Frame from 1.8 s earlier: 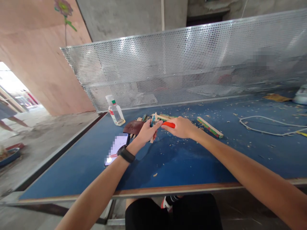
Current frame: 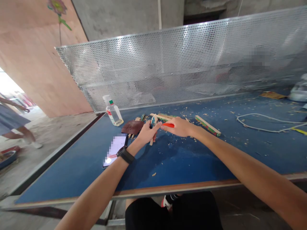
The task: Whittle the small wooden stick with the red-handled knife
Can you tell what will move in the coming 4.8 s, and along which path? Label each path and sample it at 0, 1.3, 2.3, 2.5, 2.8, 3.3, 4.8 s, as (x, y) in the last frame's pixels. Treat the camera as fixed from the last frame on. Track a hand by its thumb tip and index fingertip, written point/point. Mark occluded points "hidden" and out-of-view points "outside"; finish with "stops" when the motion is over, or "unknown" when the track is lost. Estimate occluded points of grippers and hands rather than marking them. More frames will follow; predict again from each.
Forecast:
left hand: (163, 123)/(156, 127) (164, 123)/(157, 126) (161, 119)/(155, 123) (160, 119)/(154, 123) (160, 117)/(154, 123) (157, 117)/(154, 123) (165, 121)/(159, 123)
right hand: (160, 127)/(167, 133) (160, 127)/(168, 134) (159, 125)/(162, 125) (159, 124)/(162, 126) (158, 124)/(163, 128) (159, 122)/(163, 126) (163, 126)/(166, 129)

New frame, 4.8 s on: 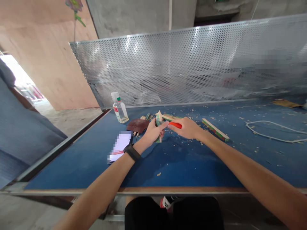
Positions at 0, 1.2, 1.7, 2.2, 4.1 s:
small pointed wooden stick with green-blue paint: (159, 125) (156, 124) (158, 126) (157, 126) (157, 134)
left hand: (171, 122)/(163, 124) (165, 117)/(160, 123) (168, 122)/(162, 124) (168, 121)/(161, 125) (125, 101)/(120, 99)
right hand: (168, 127)/(170, 131) (165, 124)/(166, 121) (166, 128)/(171, 133) (165, 127)/(170, 133) (167, 121)/(168, 116)

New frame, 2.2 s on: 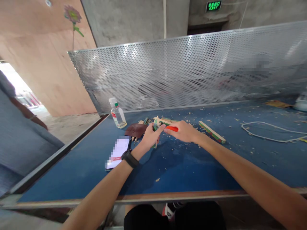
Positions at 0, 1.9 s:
small pointed wooden stick with green-blue paint: (156, 129) (156, 137)
left hand: (166, 124)/(160, 128) (123, 105)/(119, 103)
right hand: (164, 130)/(169, 135) (166, 123)/(167, 119)

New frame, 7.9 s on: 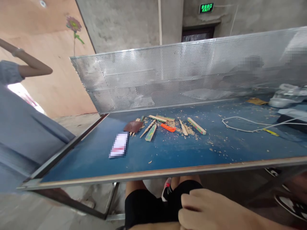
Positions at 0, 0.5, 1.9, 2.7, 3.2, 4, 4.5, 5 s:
red-handled knife: (168, 128) (168, 128) (168, 128) (166, 128) (170, 119) (170, 121) (172, 118) (170, 123)
small pointed wooden stick with green-blue paint: (151, 133) (151, 133) hidden (156, 123) (155, 124) (155, 122) stops
pair of clear plastic bottles: (179, 218) (173, 211) (94, 127) (94, 127) (94, 127) hidden hidden hidden
right hand: outside (169, 219)/(171, 206) (177, 120)/(179, 120) (164, 132)/(166, 130) (165, 121)/(166, 122) (163, 124)/(166, 127) (168, 119)/(171, 124) (165, 124)/(166, 127)

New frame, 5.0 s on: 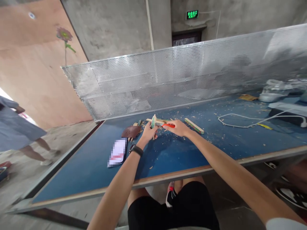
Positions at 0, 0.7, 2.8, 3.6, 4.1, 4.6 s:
right hand: (164, 127)/(165, 129) (164, 127)/(166, 130) (165, 123)/(168, 128) (164, 127)/(166, 129) (165, 122)/(169, 125) (166, 121)/(167, 123)

